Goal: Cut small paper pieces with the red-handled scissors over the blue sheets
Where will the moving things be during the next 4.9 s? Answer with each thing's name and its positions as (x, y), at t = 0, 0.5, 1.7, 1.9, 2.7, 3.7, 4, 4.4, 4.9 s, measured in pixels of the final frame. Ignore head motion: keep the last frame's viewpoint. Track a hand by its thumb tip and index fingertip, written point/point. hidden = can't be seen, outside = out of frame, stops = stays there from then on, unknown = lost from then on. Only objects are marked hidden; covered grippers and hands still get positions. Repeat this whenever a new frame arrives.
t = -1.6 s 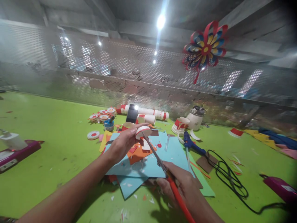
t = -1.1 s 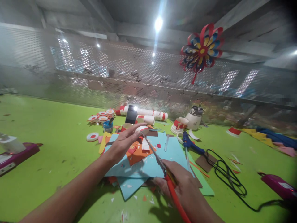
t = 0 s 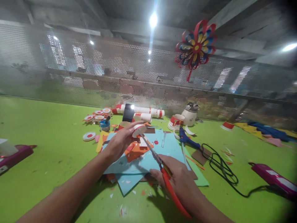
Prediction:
scissors with red and yellow handles: (161, 167) (162, 167) (162, 165) (163, 165) (162, 166) (162, 164) (165, 163) stops
right hand: (152, 171)/(152, 161) (152, 170)/(153, 167) (154, 169)/(152, 164) (154, 170)/(152, 165) (151, 171)/(152, 169) (155, 169)/(158, 174) (163, 164)/(161, 177) (167, 159)/(159, 171) (168, 160)/(160, 173)

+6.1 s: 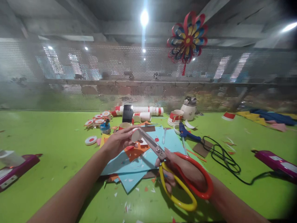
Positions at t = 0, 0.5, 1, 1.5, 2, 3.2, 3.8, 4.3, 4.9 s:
small white and red paper cup base: (136, 135) (134, 132) (135, 130) (136, 130) (136, 128) (136, 127) (136, 129) (133, 131) (133, 134)
left hand: (134, 132)/(140, 128) (128, 128)/(137, 125) (130, 129)/(136, 123) (132, 130)/(135, 121) (137, 134)/(137, 121) (139, 133)/(137, 121) (139, 134)/(138, 122) (128, 129)/(136, 121) (130, 129)/(138, 126)
right hand: (165, 150)/(158, 166) (170, 147)/(158, 159) (166, 150)/(159, 164) (159, 159)/(160, 168) (154, 168)/(155, 162) (155, 165)/(155, 161) (155, 165)/(156, 162) (157, 160)/(164, 174) (159, 164)/(156, 165)

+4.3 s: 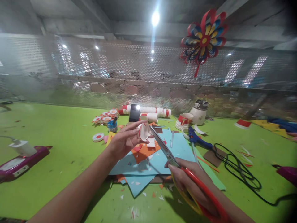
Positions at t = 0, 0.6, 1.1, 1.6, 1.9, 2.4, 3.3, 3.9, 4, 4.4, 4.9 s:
scissors with red and yellow handles: (174, 162) (174, 165) (175, 164) (175, 166) (174, 168) (174, 169) (174, 171) (174, 173) (174, 173) (174, 170) (176, 169)
small white and red paper cup base: (144, 131) (144, 135) (145, 132) (146, 132) (142, 133) (139, 137) (138, 139) (139, 138) (139, 139) (139, 138) (141, 136)
left hand: (139, 130)/(147, 122) (140, 130)/(149, 127) (143, 133)/(149, 124) (144, 132)/(148, 123) (137, 125)/(148, 129) (138, 125)/(145, 134) (138, 127)/(143, 134) (138, 127)/(144, 136) (138, 128)/(144, 136) (140, 127)/(145, 134) (140, 127)/(149, 133)
right hand: (171, 166)/(177, 183) (172, 170)/(166, 170) (171, 170)/(165, 171) (170, 171)/(166, 173) (172, 176)/(166, 179) (177, 178)/(171, 193) (176, 177)/(169, 193) (177, 182)/(169, 188) (177, 182)/(169, 187) (174, 180)/(169, 189) (175, 179)/(171, 186)

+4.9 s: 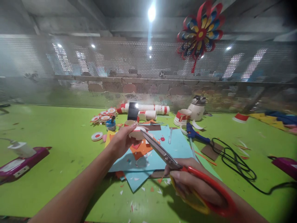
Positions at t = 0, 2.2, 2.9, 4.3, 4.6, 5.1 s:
scissors with red and yellow handles: (172, 164) (170, 157) (169, 160) (174, 164) (174, 164) (174, 161)
small white and red paper cup base: (138, 133) (137, 129) (138, 130) (143, 128) stops
left hand: (137, 124)/(146, 130) (133, 123)/(141, 125) (135, 124)/(141, 122) (146, 136)/(145, 120) stops
right hand: (171, 174)/(168, 181) (173, 167)/(175, 184) (171, 169)/(178, 187) (175, 171)/(168, 170) (173, 170)/(169, 173) (172, 166)/(167, 165)

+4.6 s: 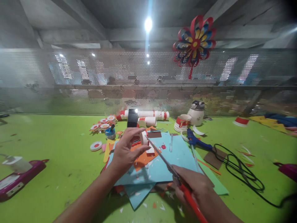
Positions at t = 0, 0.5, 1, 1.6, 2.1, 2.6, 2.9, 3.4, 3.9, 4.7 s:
scissors with red and yellow handles: (176, 176) (177, 173) (183, 165) (177, 176) (178, 177) (178, 179) (179, 179) (180, 181) (179, 180) (180, 184)
small white and red paper cup base: (144, 138) (144, 138) (141, 136) (136, 142) (141, 140) stops
left hand: (147, 147)/(145, 131) (147, 144)/(145, 130) (143, 142)/(144, 128) (131, 134)/(145, 131) (139, 142)/(146, 132) (139, 144)/(146, 135) (138, 144)/(145, 136) (139, 146)/(145, 137) (138, 146)/(144, 136) (137, 144)/(143, 138)
right hand: (176, 183)/(171, 187) (175, 178)/(169, 177) (182, 172)/(174, 167) (178, 190)/(167, 183) (178, 187)/(171, 191) (174, 189)/(166, 187) (173, 189)/(165, 185) (174, 189)/(172, 195) (177, 191)/(171, 193) (179, 194)/(173, 195)

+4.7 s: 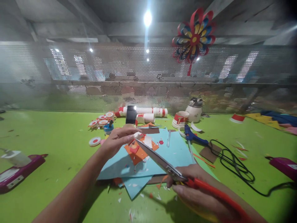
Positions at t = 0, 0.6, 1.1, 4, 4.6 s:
scissors with red and yellow handles: (175, 175) (173, 171) (175, 172) (176, 181) (179, 156)
small white and red paper cup base: (137, 136) (135, 135) (135, 138) (128, 144) (135, 146)
left hand: (134, 138)/(141, 133) (130, 134)/(140, 129) (132, 137)/(141, 135) (126, 129)/(138, 145) (134, 132)/(143, 143)
right hand: (174, 184)/(169, 185) (174, 186)/(167, 189) (177, 178)/(167, 190) (192, 188)/(173, 189) (181, 163)/(173, 147)

